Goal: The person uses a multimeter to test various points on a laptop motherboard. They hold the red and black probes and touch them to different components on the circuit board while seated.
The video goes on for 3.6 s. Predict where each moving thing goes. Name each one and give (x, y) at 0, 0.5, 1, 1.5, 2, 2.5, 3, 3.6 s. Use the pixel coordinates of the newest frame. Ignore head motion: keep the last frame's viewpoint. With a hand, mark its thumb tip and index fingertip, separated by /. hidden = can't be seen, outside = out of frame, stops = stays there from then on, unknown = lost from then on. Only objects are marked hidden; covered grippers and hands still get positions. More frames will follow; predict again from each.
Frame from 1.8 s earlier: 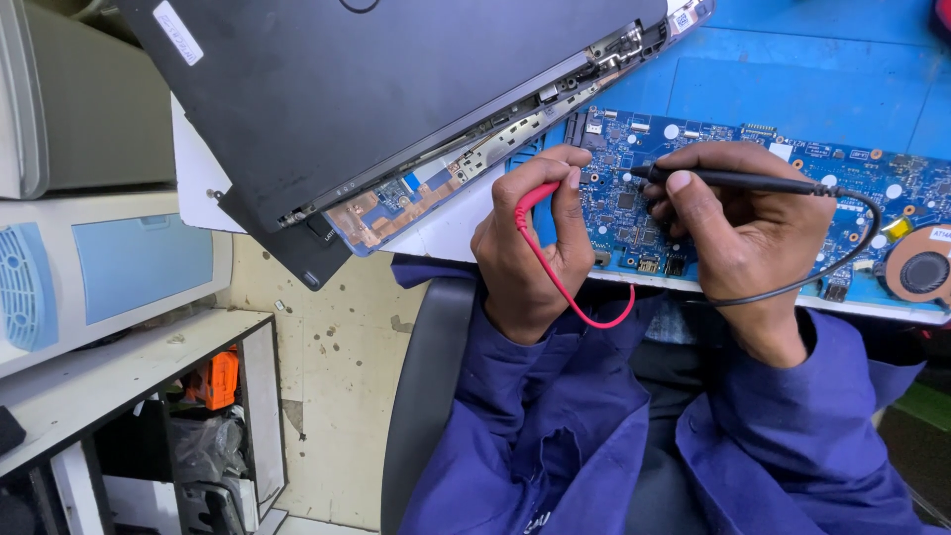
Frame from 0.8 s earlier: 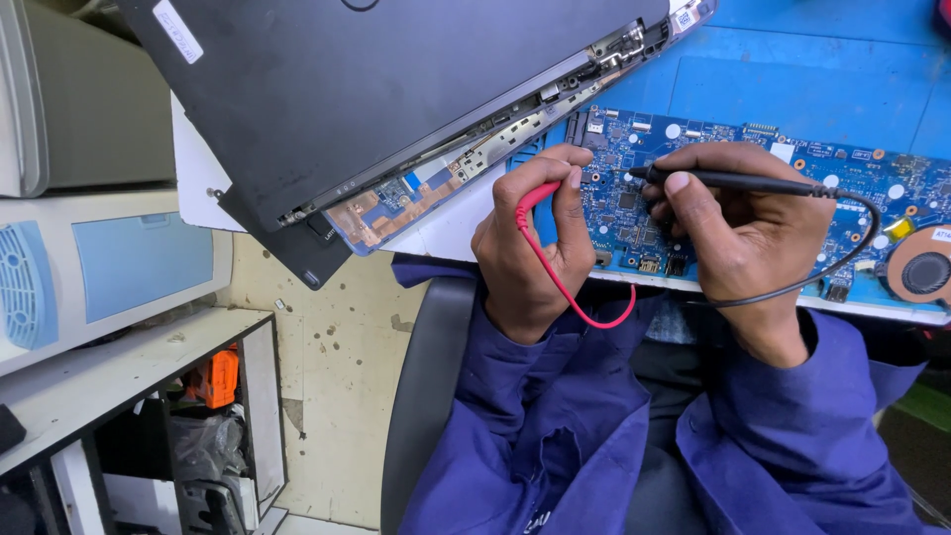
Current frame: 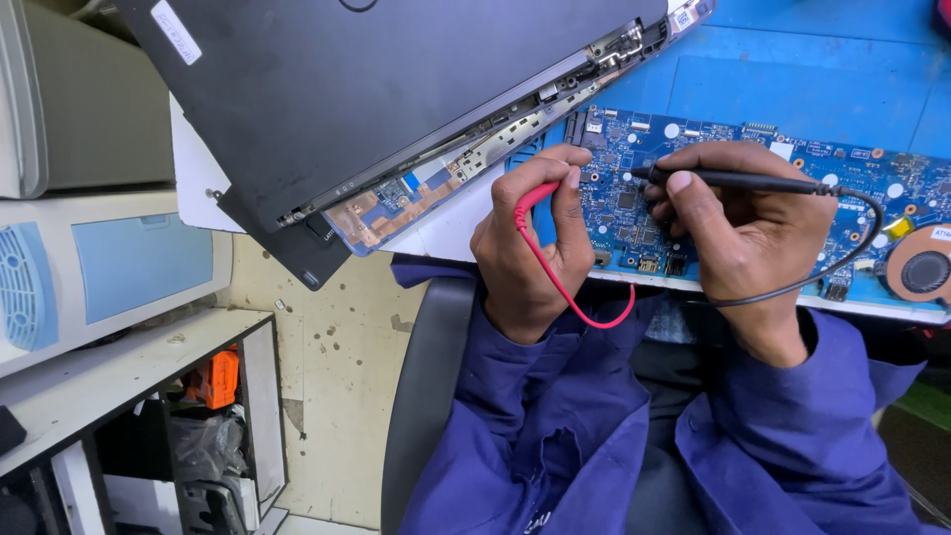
red multimeter probe: (541, 193) (540, 192) (540, 196) (549, 218) (597, 201) (573, 212) (614, 243) (630, 320)
black multimeter probe: (728, 180) (728, 178) (727, 183) outside outside outside outside outside
blue laptop motherboard with fan: (810, 166) (810, 166) (810, 166) (810, 166) (810, 166) (774, 209) (804, 224) (882, 262)
left hand: (568, 175)/(563, 172) (570, 173)/(561, 171) (568, 177)/(563, 174) (590, 199)/(583, 189) (602, 220)/(587, 180) (601, 213)/(588, 160) (619, 241)/(628, 207) (622, 355)/(599, 306)
right hand: (673, 164)/(665, 162) (672, 164)/(664, 162) (670, 169)/(662, 164) outside outside (923, 327)/outside (946, 318)/outside outside

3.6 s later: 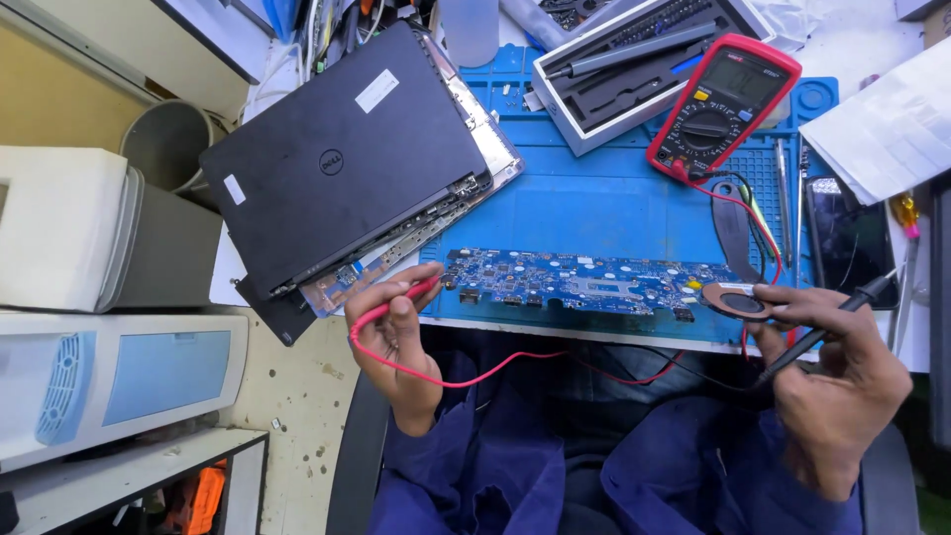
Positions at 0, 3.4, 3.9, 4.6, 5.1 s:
red multimeter probe: (413, 291) (442, 270) (442, 272) (439, 276) (436, 279)
black multimeter probe: (825, 327) (749, 285) (760, 272) (698, 314) (709, 312)
blue laptop motherboard with fan: (597, 282) (604, 264) stops
left hand: (400, 302)/(405, 289) (456, 264)/(458, 261) (454, 265)/(455, 263) stops
right hand: (750, 316)/(783, 310) (730, 251)/(727, 243) (737, 257)/(765, 212) (659, 299)/(664, 295) (672, 296)/(674, 304)

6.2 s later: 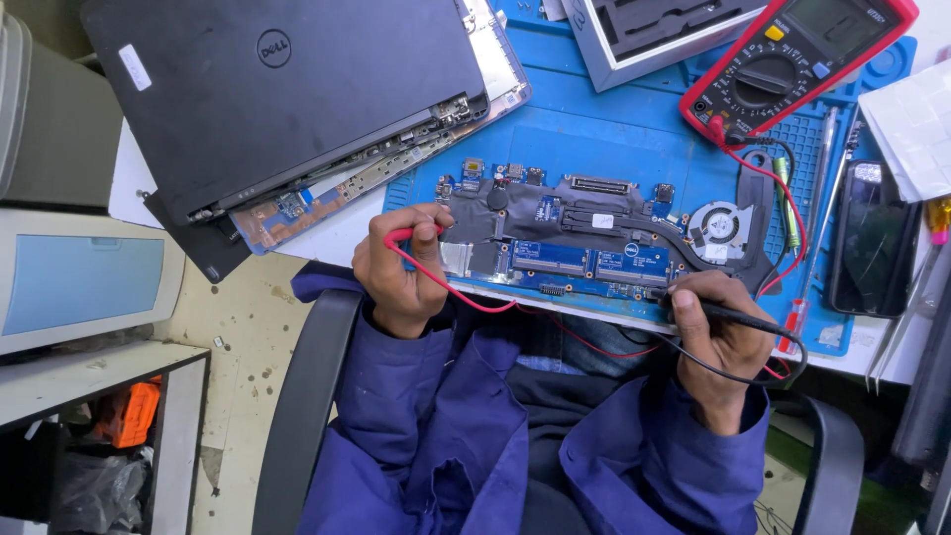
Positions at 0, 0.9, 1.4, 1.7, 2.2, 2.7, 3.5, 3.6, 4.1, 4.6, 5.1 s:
black multimeter probe: (722, 312) (723, 312) (721, 311) (721, 312) (719, 312) (749, 320) (728, 314) stops
right hand: (683, 280)/(674, 292) (684, 288)/(680, 293) (681, 288)/(676, 292) (682, 287)/(677, 291) (681, 288)/(676, 293) (716, 298)/(706, 299) (686, 286)/(682, 294) stops

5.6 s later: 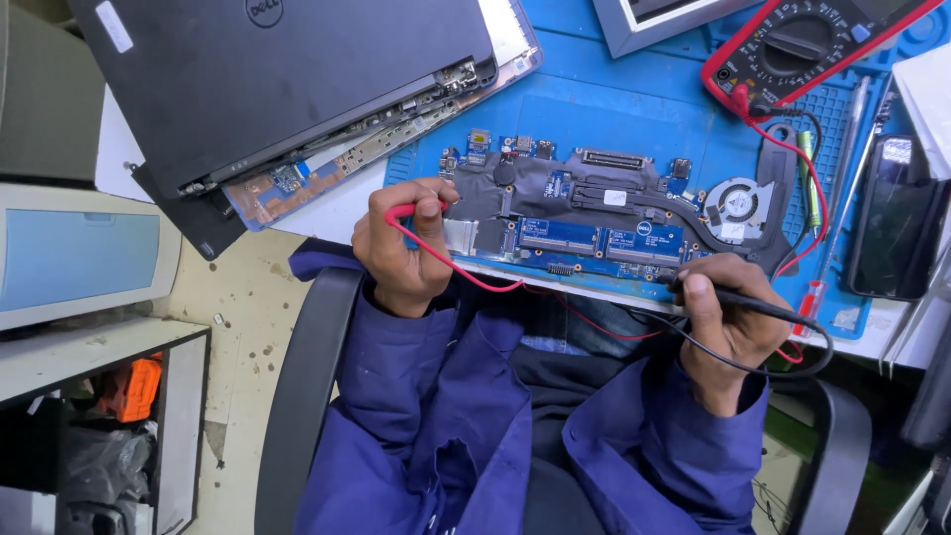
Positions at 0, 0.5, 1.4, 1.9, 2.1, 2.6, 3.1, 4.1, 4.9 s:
black multimeter probe: (737, 300) (720, 305) (705, 301) (707, 301) (707, 302) (707, 301) (706, 302) (707, 303) (883, 323)
right hand: (695, 272)/(689, 277) (680, 278)/(676, 277) (660, 276)/(657, 273) (660, 278)/(658, 275) (659, 278)/(657, 275) (661, 278)/(658, 277) (660, 278)/(657, 275) (660, 280)/(658, 277) (847, 311)/(864, 304)

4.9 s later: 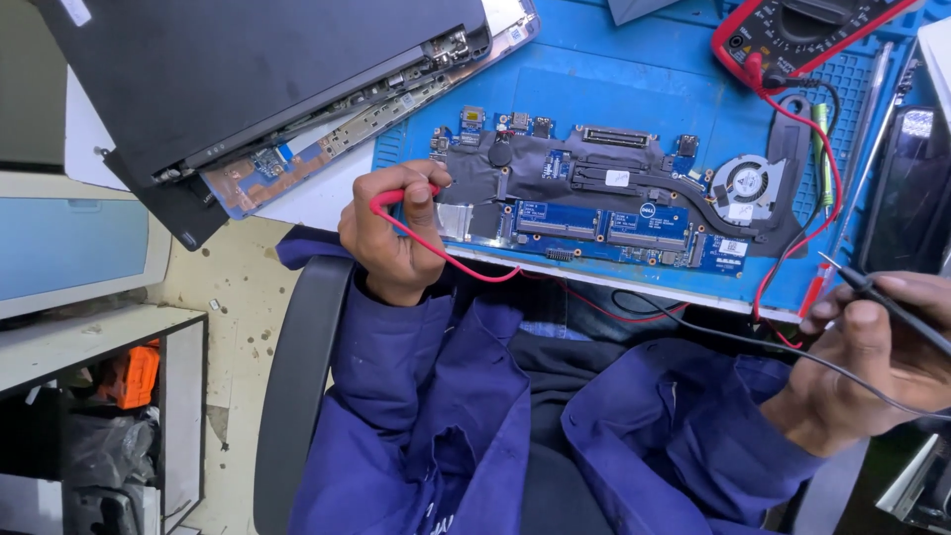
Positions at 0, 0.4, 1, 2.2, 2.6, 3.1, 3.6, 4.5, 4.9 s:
black multimeter probe: (901, 309) (834, 295) (796, 283) (786, 283) (794, 284) (790, 284) (789, 284) (790, 284) (797, 287)
right hand: (862, 297)/(880, 288) (772, 274)/(783, 264) (733, 262)/(739, 260) (730, 263)/(730, 263) (738, 263)/(738, 264) stops

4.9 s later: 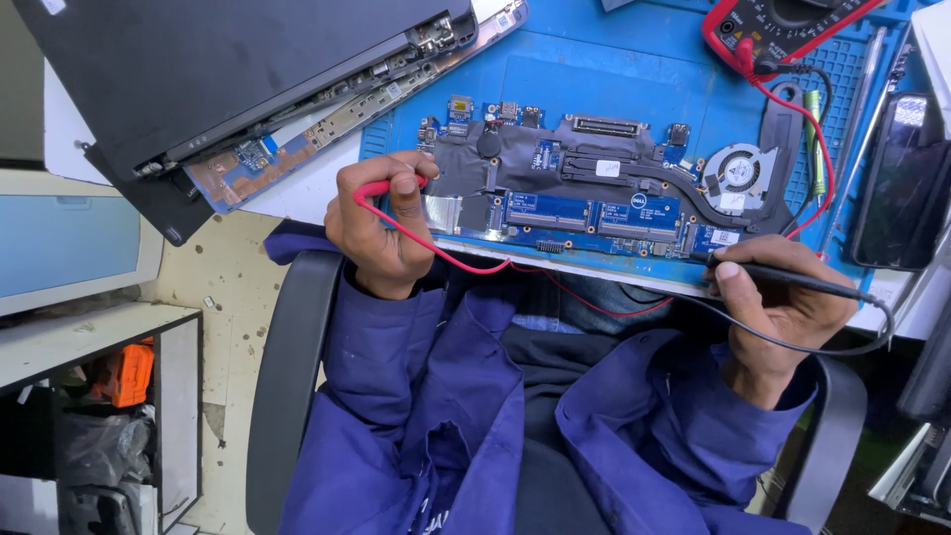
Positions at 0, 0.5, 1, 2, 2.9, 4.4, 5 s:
red multimeter probe: (382, 187) (380, 187) (381, 187) (380, 188) (380, 187) (380, 186) (386, 248)
black multimeter probe: (782, 276) (745, 271) (742, 272) (742, 271) (744, 272) (743, 272) (834, 380)
left hand: (403, 177)/(407, 173) (401, 176)/(405, 172) (401, 176)/(406, 174) (401, 178)/(406, 173) (401, 176)/(405, 171) (400, 176)/(405, 171) (408, 231)/(417, 219)
right hand: (726, 254)/(727, 251) (695, 250)/(696, 249) (692, 248)/(693, 247) (693, 250)/(693, 248) (694, 248)/(694, 247) (694, 250)/(692, 249) (779, 347)/(783, 315)

